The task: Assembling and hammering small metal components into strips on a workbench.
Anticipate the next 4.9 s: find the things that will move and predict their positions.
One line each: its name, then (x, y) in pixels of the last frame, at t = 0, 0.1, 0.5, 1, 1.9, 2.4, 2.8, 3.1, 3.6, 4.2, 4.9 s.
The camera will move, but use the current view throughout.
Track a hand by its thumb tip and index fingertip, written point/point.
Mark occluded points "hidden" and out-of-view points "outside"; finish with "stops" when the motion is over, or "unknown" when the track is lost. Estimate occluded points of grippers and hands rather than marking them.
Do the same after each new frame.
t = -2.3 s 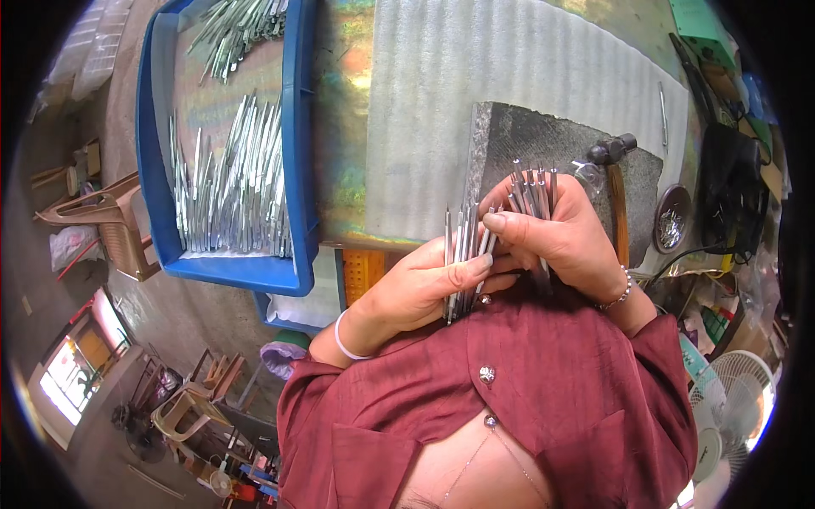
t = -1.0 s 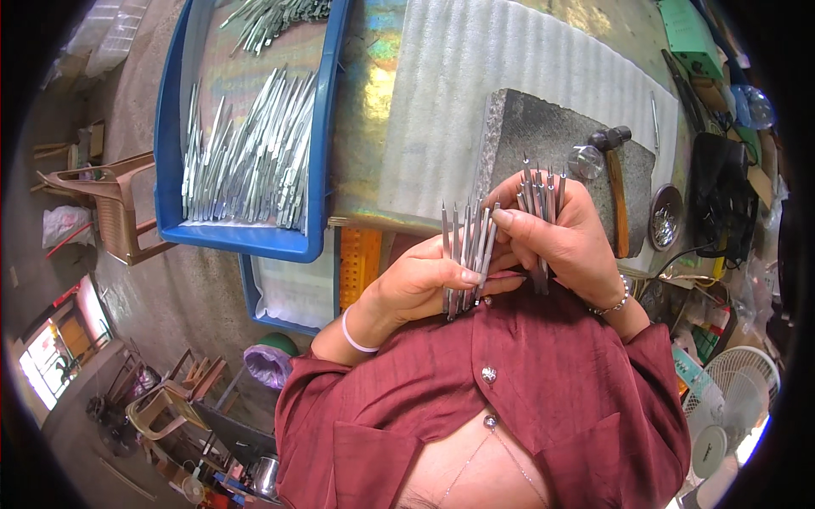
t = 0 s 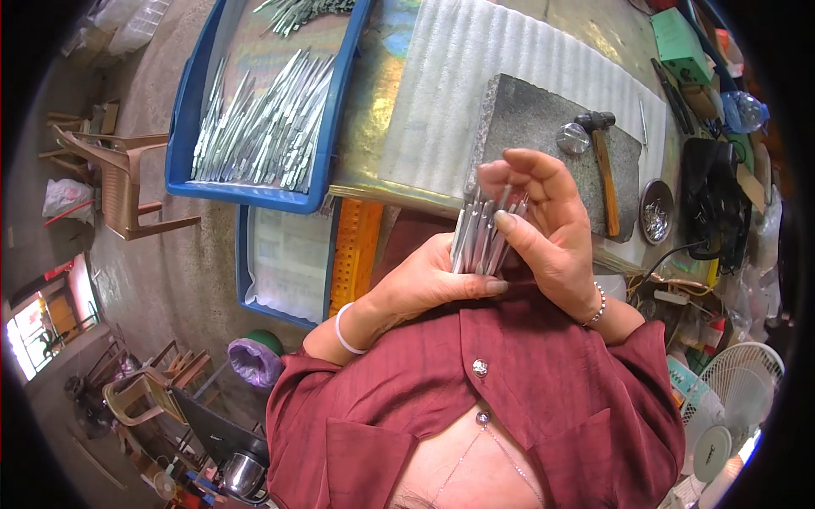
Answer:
bundle of pointed metal rods: (481, 237) (474, 239) (409, 255) (469, 216) (531, 123) (270, 227) (265, 173) (271, 170) (262, 182) (259, 185) (260, 189)
left hand: (509, 288)/(514, 263) (504, 289)/(507, 271) (459, 278)/(469, 279) (521, 210)/(512, 194) (553, 160)/(535, 140) (294, 228)/(286, 229) (264, 171)/(267, 172) (268, 170)/(273, 170) (260, 182)/(263, 185) (263, 189)/(260, 183) (267, 209)/(271, 213)
right hand: (504, 211)/(504, 161) (503, 218)/(499, 164) (488, 196)/(447, 204) (504, 138)/(441, 158) (629, 144)/(592, 120) (462, 171)/(456, 165) (468, 171)/(465, 169) (474, 173)/(474, 170) stops

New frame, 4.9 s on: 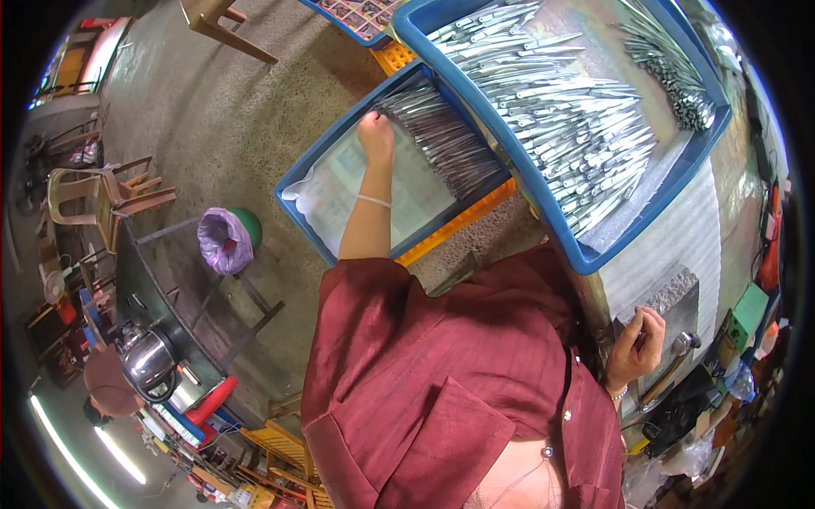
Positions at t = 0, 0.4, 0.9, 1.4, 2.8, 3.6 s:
left hand: (382, 121)/(382, 127) (385, 119)/(384, 120) (370, 112)/(377, 115) (373, 115)/(378, 115) (391, 113)/(398, 117) (371, 129)/(374, 134)
right hand: (638, 314)/(641, 313) (638, 315)/(641, 314) (637, 317)/(640, 315) (636, 315)/(639, 314) (479, 196)/(480, 193) (451, 214)/(462, 212)

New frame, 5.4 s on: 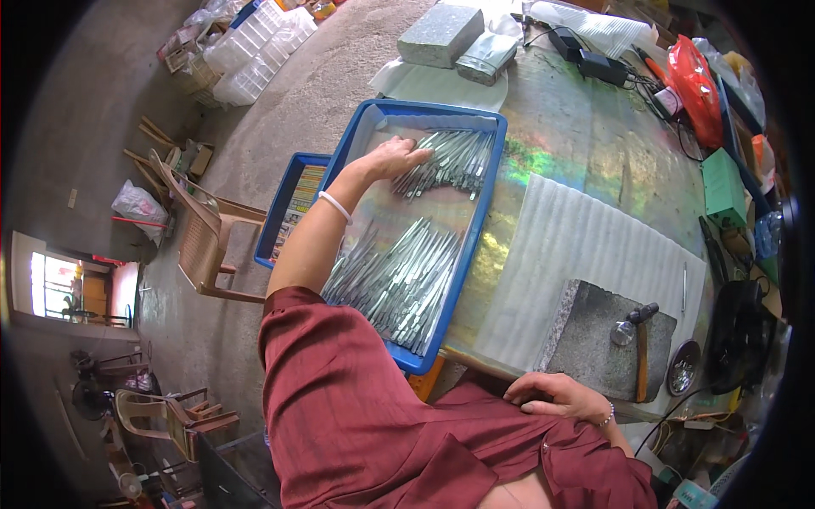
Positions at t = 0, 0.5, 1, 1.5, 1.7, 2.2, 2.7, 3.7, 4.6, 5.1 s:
handful of silver metal strips: (429, 165) (437, 162) (441, 157) (440, 157) (440, 155) (436, 153) (423, 140) (612, 209) (615, 251) (615, 251)
left hand: (424, 162)/(420, 154) (422, 192)/(415, 146) (411, 174)/(417, 143) (411, 155)/(417, 136) (411, 156)/(418, 141) (410, 144)/(416, 134) (408, 129)/(405, 125) (584, 197)/(593, 191) (594, 225)/(608, 203) (548, 197)/(554, 191)
right hand: (525, 408)/(512, 395) (526, 409)/(511, 396) (526, 409)/(511, 396) (525, 409)/(508, 395) (525, 410)/(508, 396) (524, 410)/(507, 396) (521, 415)/(507, 400) (560, 436)/(551, 415) (573, 428)/(563, 411) (569, 420)/(558, 404)

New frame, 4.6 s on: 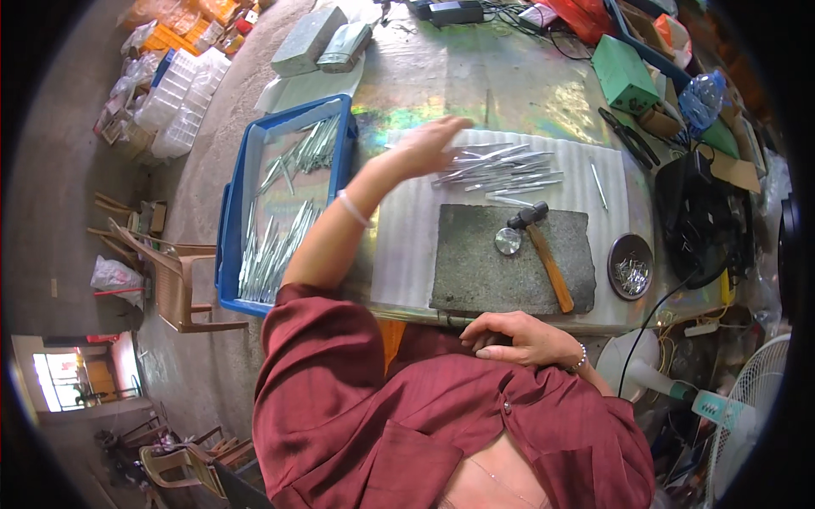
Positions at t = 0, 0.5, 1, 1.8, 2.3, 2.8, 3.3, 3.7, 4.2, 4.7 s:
small bunch of silver metal strips: hidden hidden (265, 173) (286, 158) (290, 150) (281, 148) (294, 147) (267, 136) (477, 142) (525, 158)
left hand: (461, 152)/(471, 128) (412, 145)/(417, 138) (365, 142)/(374, 126) (288, 180)/(280, 166) (284, 159)/(282, 154) (283, 154)/(277, 149) (291, 160)/(281, 161) (258, 155)/(248, 153) (493, 133)/(483, 134) (528, 158)/(519, 145)
right hand: (485, 354)/(469, 338) (480, 347)/(463, 332) (491, 335)/(470, 325) (497, 324)/(474, 315) (495, 324)/(472, 316) (491, 327)/(469, 320) (487, 333)/(466, 326) (484, 342)/(463, 333) (531, 323)/(526, 308) (548, 273)/(550, 243)

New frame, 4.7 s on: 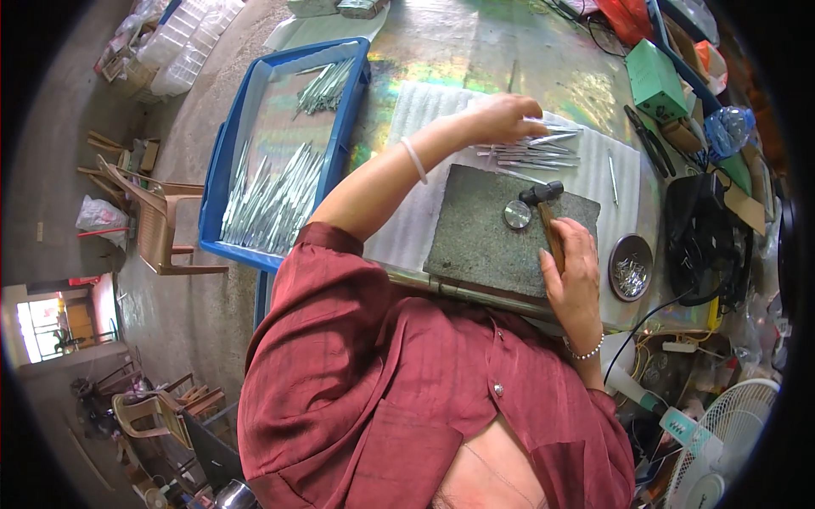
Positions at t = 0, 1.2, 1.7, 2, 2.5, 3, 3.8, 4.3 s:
wooden-handled ball-peen hammer: (549, 225) (590, 250) (628, 266) (652, 271) (651, 268) (647, 256) (657, 265) (639, 256)
single silver metal strip: (537, 125) (439, 99) (487, 231) (461, 236) (482, 234) (441, 225) (455, 218) (464, 223)
left hand: (545, 134)/(537, 119) (444, 104)/(431, 102) (485, 237)/(491, 223) (471, 239)/(478, 229) (486, 242)/(489, 233) (460, 238)/(467, 233) (475, 247)/(478, 229) (484, 244)/(494, 237)
right hand: (549, 255)/(557, 225) (576, 259)/(578, 246) (632, 267)/(635, 256) (640, 272)/(645, 264) (638, 272)/(644, 274) (636, 263)/(640, 269) (644, 265)/(645, 264) (633, 258)/(628, 257)

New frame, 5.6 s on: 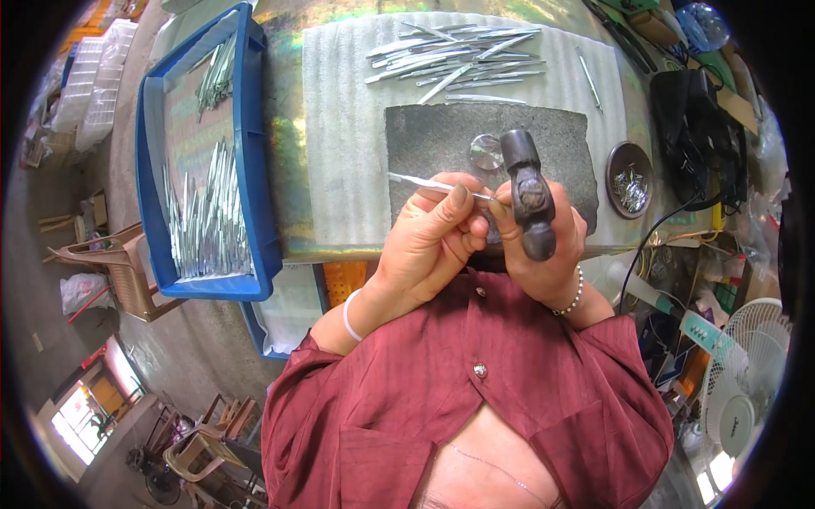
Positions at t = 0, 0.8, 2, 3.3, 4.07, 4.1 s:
wooden-handled ball-peen hammer: (531, 210) (507, 155) (551, 169) (615, 226) (648, 239) (664, 250)
single silver metal strip: (437, 186) (391, 169) (435, 151) (499, 181) stops
left hand: (450, 186)/(468, 181) (433, 181)/(440, 175) (468, 164)/(471, 160) (472, 177)/(493, 164) (491, 176)/(484, 172) (489, 175)/(483, 171)
right hand: (490, 207)/(507, 196) (496, 173)/(498, 140) (530, 193)/(527, 170) (610, 258)/(617, 200) (635, 281)/(648, 215) (634, 283)/(647, 218)

